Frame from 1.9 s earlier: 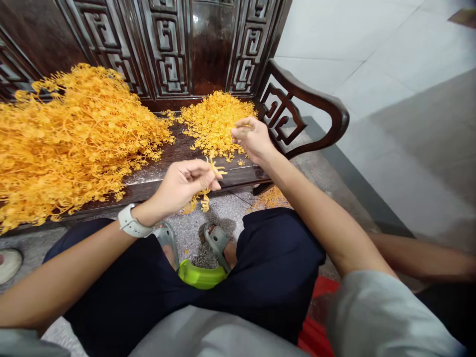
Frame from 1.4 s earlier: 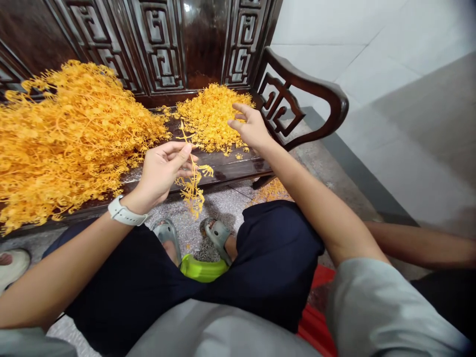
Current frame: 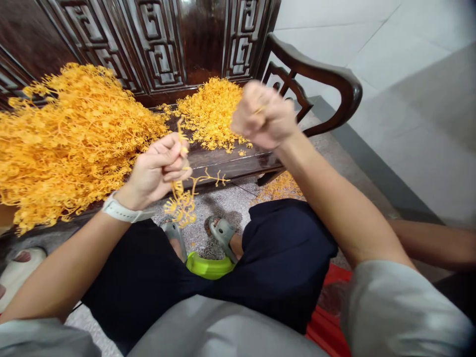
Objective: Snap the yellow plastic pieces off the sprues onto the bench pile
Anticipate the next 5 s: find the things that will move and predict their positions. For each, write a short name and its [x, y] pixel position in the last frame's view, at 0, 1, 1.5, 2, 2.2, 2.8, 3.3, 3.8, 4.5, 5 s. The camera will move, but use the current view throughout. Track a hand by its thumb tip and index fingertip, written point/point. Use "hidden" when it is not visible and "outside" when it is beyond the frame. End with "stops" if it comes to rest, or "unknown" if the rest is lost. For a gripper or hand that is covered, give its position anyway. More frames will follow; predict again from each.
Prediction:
yellow plastic sprue: [182, 188] [182, 171] [177, 172] [132, 138] [172, 154] [182, 154] [193, 163] [195, 158] [178, 162] [186, 173]
left hand: [190, 138]/[180, 150] [182, 138]/[168, 128] [197, 149]/[178, 138] [133, 112]/[107, 95] [156, 116]/[140, 103] [178, 118]/[164, 118] [192, 124]/[177, 114] [205, 142]/[185, 158] [178, 137]/[168, 152] [188, 143]/[181, 148]
right hand: [243, 112]/[244, 118] [188, 158]/[193, 153] [192, 162]/[201, 157] [223, 146]/[224, 139] [227, 117]/[234, 113] [215, 137]/[220, 136] [189, 159]/[192, 154] [198, 131]/[207, 130] [237, 108]/[238, 107] [195, 160]/[188, 150]

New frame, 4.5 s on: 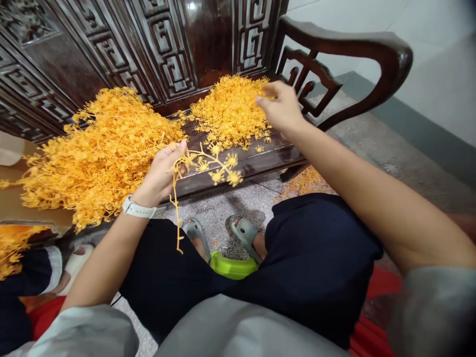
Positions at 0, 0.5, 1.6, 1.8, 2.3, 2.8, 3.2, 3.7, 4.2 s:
yellow plastic sprue: [195, 164] [203, 174] [202, 158] [203, 163] [185, 171] [199, 170] [209, 158] [215, 161] hidden
left hand: [194, 140]/[186, 156] [203, 145]/[197, 151] [209, 163]/[192, 167] [204, 162]/[187, 168] [184, 149]/[183, 154] [203, 147]/[203, 147] [212, 159]/[214, 152] [222, 160]/[225, 150] unknown
right hand: [250, 103]/[252, 102] [211, 160]/[204, 151] [227, 132]/[234, 131] [233, 124]/[239, 124] [240, 125]/[248, 119] [209, 161]/[199, 148] [216, 136]/[218, 135] [212, 120]/[222, 125] [244, 116]/[249, 105]

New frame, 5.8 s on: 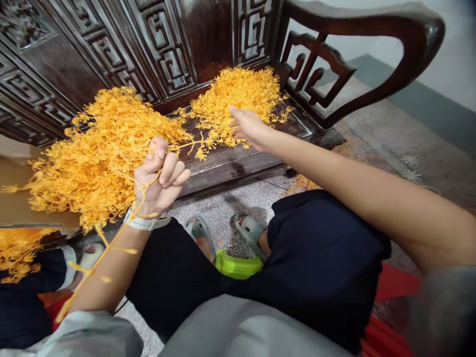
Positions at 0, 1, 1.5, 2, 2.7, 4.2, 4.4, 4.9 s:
yellow plastic sprue: [145, 188] [187, 191] [186, 182] [145, 193] [127, 183] hidden hidden hidden
left hand: [165, 143]/[160, 158] [211, 177]/[204, 184] [209, 176]/[199, 179] [159, 152]/[151, 170] [129, 153]/[126, 155] [255, 134]/[254, 138] [213, 128]/[213, 127] [167, 140]/[158, 123]
right hand: [228, 105]/[225, 119] [202, 80]/[221, 115] [209, 94]/[225, 110] [235, 101]/[235, 121] [198, 160]/[197, 161] [336, 191]/[325, 203] [286, 213]/[288, 218] [186, 151]/[190, 158]

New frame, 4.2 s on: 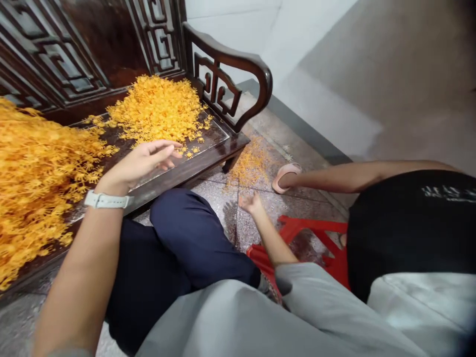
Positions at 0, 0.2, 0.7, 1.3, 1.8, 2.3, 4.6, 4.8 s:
yellow plastic sprue: hidden hidden hidden outside outside hidden [154, 158] [156, 169]
left hand: [177, 147]/[179, 149] [140, 141]/[140, 140] [76, 161]/[56, 141] [81, 177]/[77, 157] [33, 167]/[20, 150] outside/[5, 146] [153, 162]/[158, 172] [122, 158]/[132, 177]
right hand: [252, 180]/[248, 190] [225, 207]/[228, 210] [101, 173]/[111, 180] outside outside unknown

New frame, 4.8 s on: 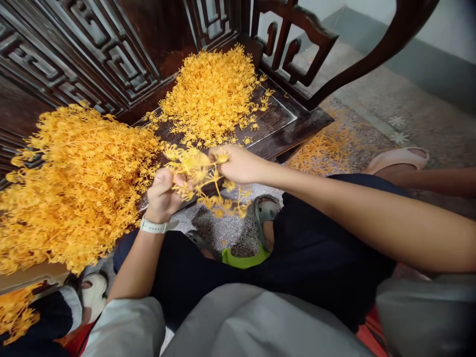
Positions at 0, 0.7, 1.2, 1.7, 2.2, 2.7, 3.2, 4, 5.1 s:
yellow plastic sprue: [207, 177] [208, 165] [193, 161] [205, 187] [204, 186] [205, 184] [201, 186] [213, 196] [202, 184]
left hand: [173, 169]/[182, 185] [144, 156]/[158, 187] [161, 152]/[173, 165] [197, 180]/[199, 192] [200, 165]/[202, 176] [194, 163]/[197, 176] [203, 179]/[208, 190] [207, 188]/[212, 201] [184, 166]/[196, 174]

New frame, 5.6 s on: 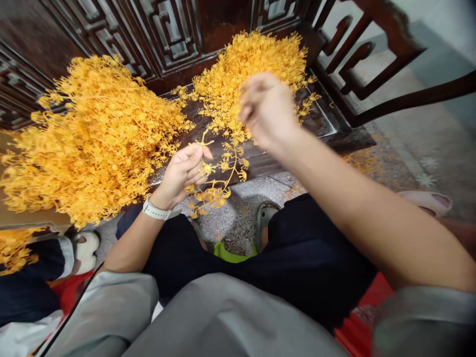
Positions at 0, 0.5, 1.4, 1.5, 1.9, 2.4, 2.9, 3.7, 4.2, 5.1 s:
yellow plastic sprue: [216, 177] [204, 173] [211, 173] [216, 173] [232, 179] [259, 144] [233, 182] [240, 148] [220, 157] [221, 159]
left hand: [205, 148]/[208, 159] [198, 149]/[198, 157] [206, 148]/[199, 164] [204, 159]/[198, 175] [220, 145]/[222, 153] [259, 80]/[245, 71] [240, 103]/[229, 98] [241, 97]/[218, 83] [216, 105]/[202, 98] [213, 97]/[205, 71]
right hand: [252, 81]/[256, 88] [256, 89]/[257, 86] [195, 125]/[206, 139] [226, 93]/[232, 102] [272, 59]/[271, 62] [255, 82]/[257, 102] [315, 43]/[325, 50] [229, 108]/[246, 115] [262, 185]/[268, 183] [224, 138]/[234, 143]

